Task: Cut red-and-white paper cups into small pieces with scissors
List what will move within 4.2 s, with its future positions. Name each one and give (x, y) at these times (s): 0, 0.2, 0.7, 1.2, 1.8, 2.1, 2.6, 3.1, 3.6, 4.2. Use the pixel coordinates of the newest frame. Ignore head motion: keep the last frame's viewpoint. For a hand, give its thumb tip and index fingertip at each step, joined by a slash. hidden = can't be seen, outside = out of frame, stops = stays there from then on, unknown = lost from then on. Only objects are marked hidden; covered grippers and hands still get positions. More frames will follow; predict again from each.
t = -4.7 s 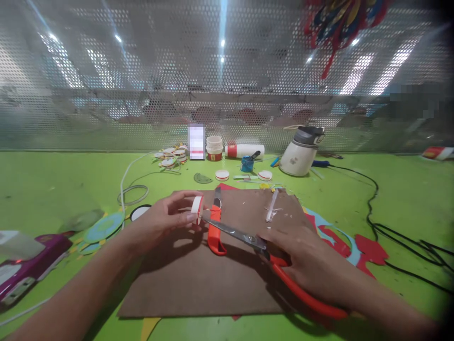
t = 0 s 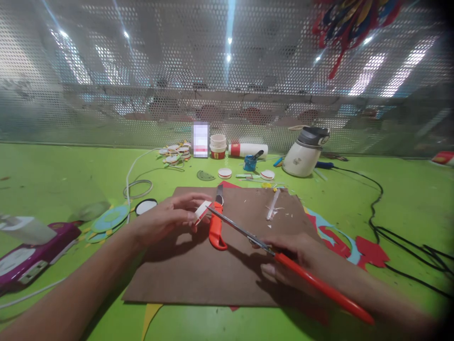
left hand: (199, 221)/(211, 203) (200, 221)/(212, 203) (202, 219)/(213, 203) (203, 218)/(213, 202) (203, 219)/(214, 204) (203, 220)/(213, 204) (205, 221)/(216, 205) (208, 218)/(213, 201) stops
right hand: (267, 265)/(260, 269) (266, 265)/(259, 268) (267, 266)/(260, 271) (265, 263)/(260, 268) (266, 265)/(264, 273) (266, 267)/(263, 273) (265, 270)/(261, 273) (266, 273)/(262, 272) (267, 277)/(260, 279) (266, 274)/(261, 282)

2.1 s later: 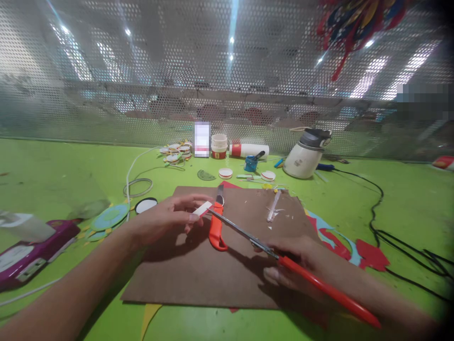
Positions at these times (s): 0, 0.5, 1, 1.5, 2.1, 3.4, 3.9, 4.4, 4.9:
left hand: (204, 221)/(214, 204) (206, 221)/(217, 205) (209, 218)/(214, 201) (207, 217)/(215, 204) stops
right hand: (267, 269)/(264, 275) (266, 272)/(262, 275) (267, 275)/(262, 274) (268, 279)/(261, 281) (268, 277)/(262, 284) (270, 275)/(251, 276) (269, 267)/(262, 274) (266, 271)/(263, 282) (266, 277)/(258, 282)

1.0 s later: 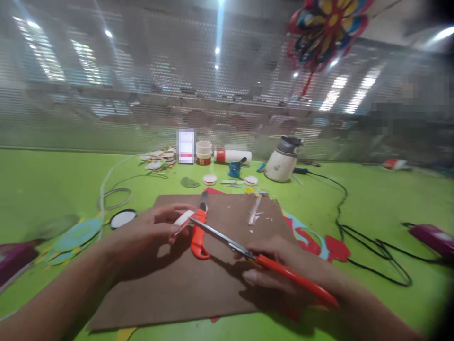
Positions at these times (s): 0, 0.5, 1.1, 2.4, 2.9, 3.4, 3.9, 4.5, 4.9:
right hand: (246, 279)/(243, 278) (245, 283)/(240, 286) (245, 280)/(242, 288) (248, 279)/(232, 281) (246, 270)/(242, 278) (244, 275)/(244, 286) (243, 281)/(239, 286) (244, 280)/(246, 291) (245, 279)/(245, 288)

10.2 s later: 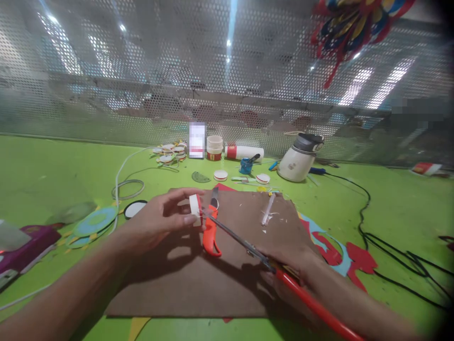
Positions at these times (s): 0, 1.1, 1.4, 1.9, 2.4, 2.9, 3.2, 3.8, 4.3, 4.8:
left hand: (200, 216)/(206, 196) (202, 223)/(208, 199) (202, 223)/(207, 199) (203, 222)/(206, 198) (202, 221)/(205, 195) (204, 221)/(205, 194) (205, 219)/(205, 193) (205, 224)/(208, 197) (203, 224)/(206, 197) (202, 226)/(205, 199)
right hand: (264, 275)/(251, 281) (288, 273)/(258, 248) (285, 275)/(258, 247) (282, 274)/(256, 248) (282, 275)/(255, 252) (283, 275)/(256, 255) (284, 281)/(258, 254) (282, 277)/(254, 251) (286, 280)/(254, 251) (280, 280)/(253, 250)

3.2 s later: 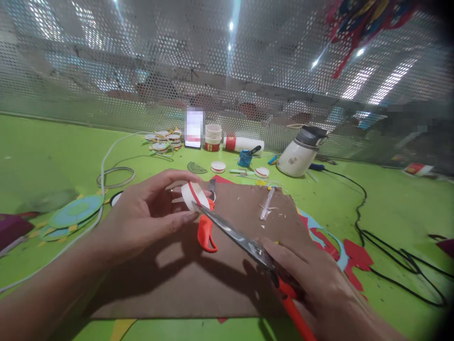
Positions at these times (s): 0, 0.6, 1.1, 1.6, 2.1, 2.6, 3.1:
large scissors with red and yellow handles: (270, 265) (271, 263) (272, 262) (274, 266) (272, 259) (275, 265) (275, 237)
red-and-white paper cup bottom: (194, 197) (197, 199) (194, 200) (196, 201) (196, 204) (198, 214) (195, 201)
left hand: (202, 213)/(203, 183) (202, 218)/(206, 187) (199, 218)/(203, 188) (198, 220)/(202, 189) (198, 217)/(204, 192) (201, 217)/(207, 201) (199, 208)/(201, 185)
right hand: (284, 279)/(258, 251) (282, 276)/(254, 247) (285, 277)/(253, 247) (280, 278)/(253, 247) (282, 266)/(257, 242) (266, 272)/(249, 258) (276, 243)/(259, 225)

